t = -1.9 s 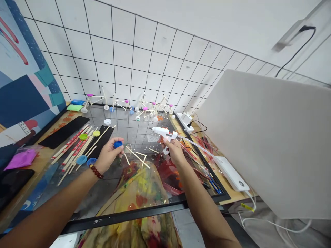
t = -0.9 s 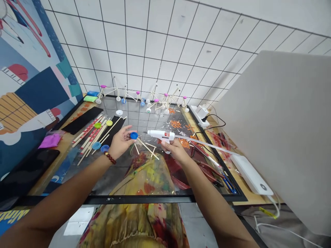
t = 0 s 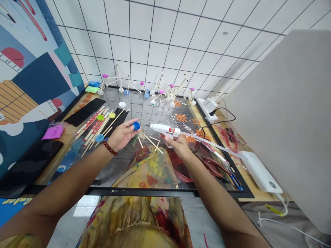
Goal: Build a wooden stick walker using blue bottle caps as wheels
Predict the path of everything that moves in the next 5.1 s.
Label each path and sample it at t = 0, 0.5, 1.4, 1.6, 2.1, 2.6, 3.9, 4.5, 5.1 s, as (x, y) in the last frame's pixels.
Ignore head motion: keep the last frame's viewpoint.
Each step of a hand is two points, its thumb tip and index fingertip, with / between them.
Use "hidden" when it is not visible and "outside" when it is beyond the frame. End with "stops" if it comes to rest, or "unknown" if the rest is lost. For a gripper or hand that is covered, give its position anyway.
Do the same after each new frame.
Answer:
white hot glue gun: (167, 130) (160, 133) (171, 130) (170, 130) (168, 131) (167, 131) stops
dark blue bottle cap: (136, 126) (139, 129) (121, 127) stops
periwinkle blue bottle cap: (107, 140) (107, 140) (107, 140) (107, 140) (100, 121) hidden (91, 130) (77, 122) (95, 127)
light blue bottle cap: (99, 138) (99, 138) (99, 138) (99, 138) (99, 138) (99, 138) (101, 132) (84, 120) (104, 130)
left hand: (137, 127)/(138, 120) (140, 129)/(142, 125) (121, 130)/(122, 125) (105, 139)/(107, 127) (105, 126)/(104, 120) unknown
right hand: (165, 136)/(161, 138) (160, 140)/(156, 139) (164, 135)/(163, 135) (164, 135)/(163, 136) (161, 137)/(162, 135) (159, 139)/(161, 137) stops

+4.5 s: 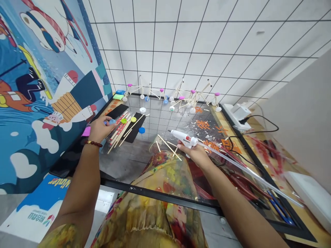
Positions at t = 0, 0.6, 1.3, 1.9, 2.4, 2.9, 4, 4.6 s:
periwinkle blue bottle cap: (107, 123) (120, 128) (123, 127) hidden hidden hidden hidden hidden
light blue bottle cap: (112, 122) (127, 131) stops
left hand: (117, 125)/(113, 122) (127, 130)/(127, 125) (126, 125)/(128, 124) (125, 120)/(123, 119) unknown

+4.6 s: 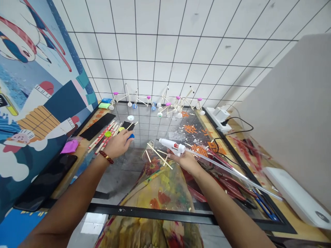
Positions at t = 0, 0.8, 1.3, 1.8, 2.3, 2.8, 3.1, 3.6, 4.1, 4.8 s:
dark blue bottle cap: (132, 136) (113, 133) (113, 133) (113, 133) (113, 133) (113, 133) (113, 133) (113, 133) (108, 132) (100, 130)
periwinkle blue bottle cap: hidden hidden hidden (143, 148) (131, 139) (96, 126) (103, 128) (105, 131) (105, 134) (105, 140)
left hand: (132, 138)/(134, 134) (117, 134)/(113, 130) unknown

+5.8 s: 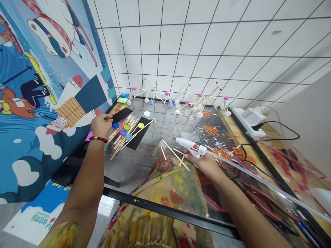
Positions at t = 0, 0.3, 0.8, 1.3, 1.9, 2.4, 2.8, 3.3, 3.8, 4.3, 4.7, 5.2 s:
periwinkle blue bottle cap: (123, 132) (123, 132) (123, 132) (123, 132) (122, 127) (121, 122) (151, 132) (152, 141) (145, 129) stops
light blue bottle cap: (128, 137) (128, 137) (128, 137) (128, 137) (128, 137) (128, 137) (128, 137) (128, 137) (128, 137) (139, 133) (156, 137) (165, 134)
left hand: (112, 120)/(113, 118) (127, 133)/(128, 128) (119, 126)/(120, 125) (117, 129)/(120, 125) (126, 131)/(127, 125) (126, 125)/(124, 118) (154, 137)/(151, 129) (154, 145)/(152, 140) (133, 128)/(133, 124) (144, 138)/(141, 133) (160, 142)/(158, 134) (168, 141)/(164, 132)

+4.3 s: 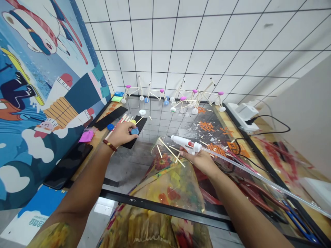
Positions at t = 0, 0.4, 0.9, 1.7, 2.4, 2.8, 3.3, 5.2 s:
light blue bottle cap: (134, 132) (154, 135) (169, 134) (163, 125) (157, 127) (163, 132) (164, 136) (154, 114)
left hand: (139, 137)/(137, 131) (155, 140)/(153, 133) (164, 139)/(160, 130) (161, 131)/(159, 124) (159, 131)/(157, 125) (160, 134)/(159, 126) (164, 138)/(166, 131) (148, 135)/(147, 132)

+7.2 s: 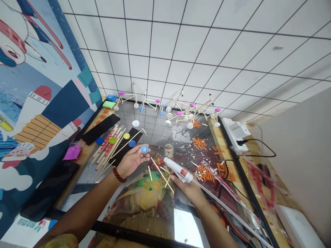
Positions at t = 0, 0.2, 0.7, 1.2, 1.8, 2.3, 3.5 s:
light blue bottle cap: (144, 149) (149, 153) (152, 154) (155, 157) (152, 154) (152, 154) (132, 145)
left hand: (143, 149)/(147, 146) (148, 155)/(151, 148) (151, 157)/(153, 150) (153, 161)/(156, 153) (154, 159)/(153, 151) (151, 155)/(154, 154) (133, 147)/(136, 141)

